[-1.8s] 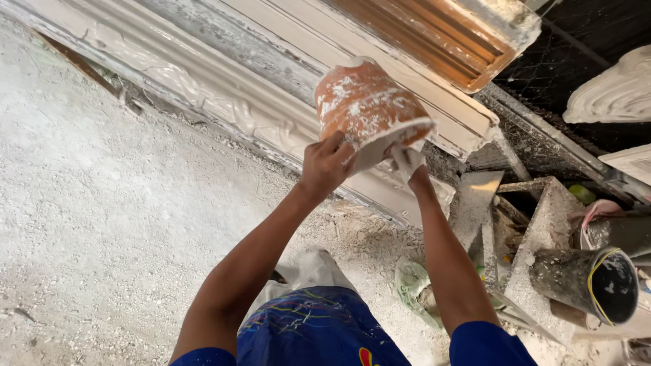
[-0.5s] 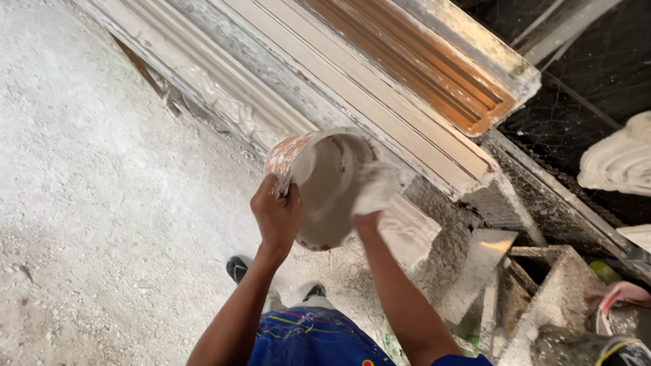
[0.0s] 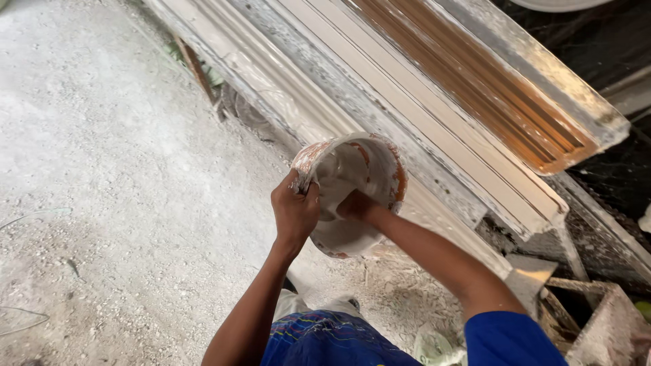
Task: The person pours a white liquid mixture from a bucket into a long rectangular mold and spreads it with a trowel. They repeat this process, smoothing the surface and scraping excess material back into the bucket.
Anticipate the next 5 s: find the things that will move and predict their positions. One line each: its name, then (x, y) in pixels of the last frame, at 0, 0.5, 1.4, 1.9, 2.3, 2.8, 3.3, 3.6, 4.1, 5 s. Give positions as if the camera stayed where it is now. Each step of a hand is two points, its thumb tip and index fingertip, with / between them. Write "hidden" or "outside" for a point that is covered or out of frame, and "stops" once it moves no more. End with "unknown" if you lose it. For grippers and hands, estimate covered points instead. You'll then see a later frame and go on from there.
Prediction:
orange plaster-coated bucket: (349, 193) (312, 127) (341, 188) (356, 181) (362, 184) (354, 185) (338, 162) (298, 159) (210, 118) (90, 14)
left hand: (314, 184)/(311, 182) (315, 150)/(306, 151) (301, 197)/(299, 204) (306, 202)/(299, 206) (315, 211)/(304, 216) (305, 219)/(279, 215) (284, 186)/(259, 189) (255, 184)/(235, 189) (173, 126)/(160, 133) (45, 3)/(41, 8)
right hand: (317, 188)/(323, 189) (329, 167)/(329, 171) (348, 177)/(338, 175) (475, 244)/(463, 237) (519, 251)/(514, 245) (523, 226)/(515, 233) (486, 276)/(511, 254) (456, 218)/(470, 193) (369, 106)/(376, 78) (282, 27)/(285, 27)

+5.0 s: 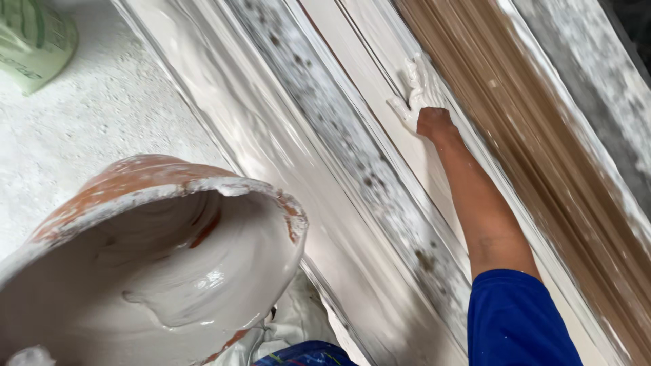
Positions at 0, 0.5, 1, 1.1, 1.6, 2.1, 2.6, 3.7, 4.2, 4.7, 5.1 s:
orange plaster-coated bucket: (153, 259) outside outside outside outside outside outside outside outside outside outside
left hand: (66, 294)/(58, 308) outside outside outside outside outside outside outside outside outside outside
right hand: (419, 118)/(422, 115) outside outside outside outside (354, 18)/(354, 23) outside outside outside (249, 20)/(252, 24) outside

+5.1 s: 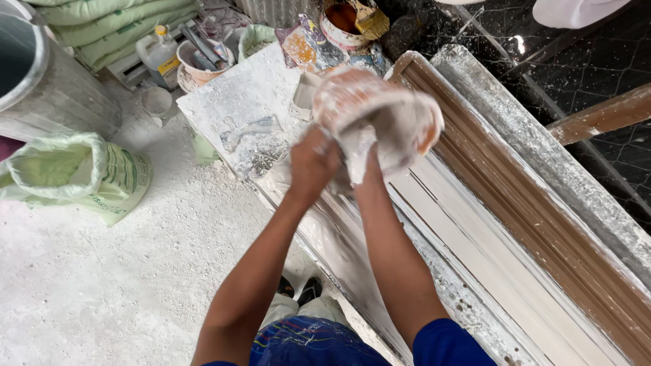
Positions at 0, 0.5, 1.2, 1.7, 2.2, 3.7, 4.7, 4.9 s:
orange plaster-coated bucket: (376, 120) (222, 56) (212, 67) stops
left hand: (334, 141)/(335, 137) (186, 77)/(173, 74) (178, 117)/(209, 112) outside outside outside outside outside
right hand: (346, 135)/(343, 135) (390, 141)/(387, 145) (431, 154)/(424, 162) (203, 132)/(200, 144) (41, 144)/(39, 154) outside outside outside

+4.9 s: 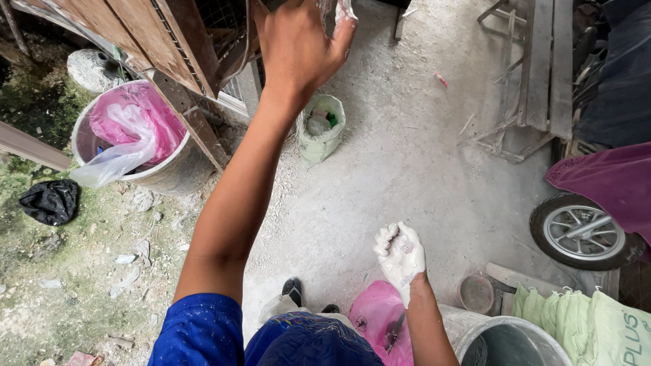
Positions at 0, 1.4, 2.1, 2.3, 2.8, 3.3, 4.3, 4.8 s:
left hand: (350, 16)/(322, 11) (356, 51)/(337, 30) (396, 334)/(409, 328) outside outside outside outside outside
right hand: (401, 223)/(397, 234) (404, 242)/(399, 253) outside outside outside outside outside outside

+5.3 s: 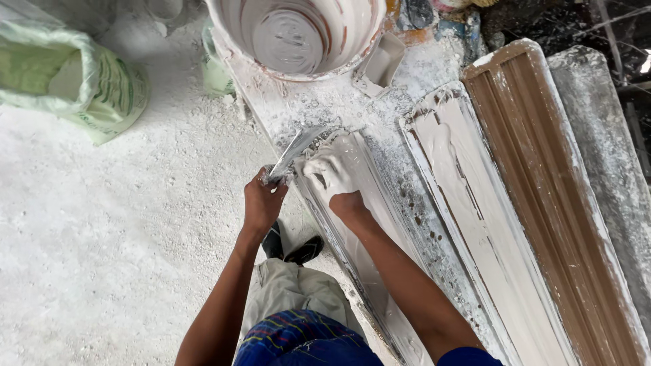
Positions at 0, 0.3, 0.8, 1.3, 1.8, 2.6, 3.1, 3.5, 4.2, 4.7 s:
metal scraper trowel: (288, 158) (309, 158) (323, 152) (326, 154) (326, 154) (378, 211) (423, 285) (470, 364) outside outside
left hand: (285, 185)/(281, 174) (295, 181)/(291, 171) (301, 177)/(297, 165) (308, 188)/(302, 175) (307, 187)/(298, 177) (356, 248)/(352, 238) (405, 321)/(401, 310) outside outside outside
right hand: (313, 172)/(315, 160) (340, 163)/(349, 144) (353, 145)/(369, 124) (335, 162)/(358, 122) (333, 154)/(359, 118) (373, 222)/(413, 183) (417, 297)/(455, 264) outside/(503, 349) outside outside

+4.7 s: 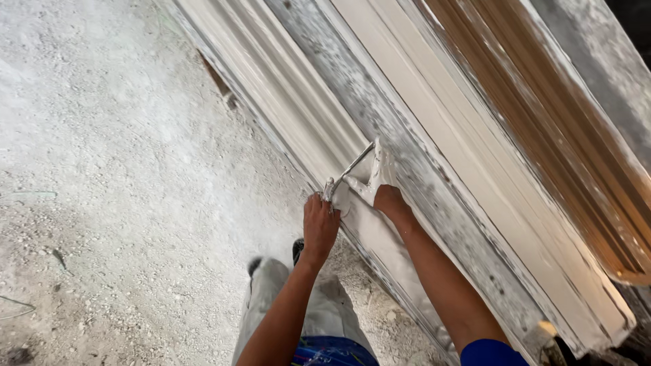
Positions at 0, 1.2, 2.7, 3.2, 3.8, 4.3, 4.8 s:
metal scraper trowel: (349, 170) outside outside outside (365, 352) (47, 224) outside
left hand: (337, 211)/(331, 199) outside outside outside outside (96, 277)/(87, 256) outside
right hand: (349, 185)/(383, 144) outside outside outside outside/(481, 352) (318, 217)/(328, 210) (184, 70)/(200, 75)

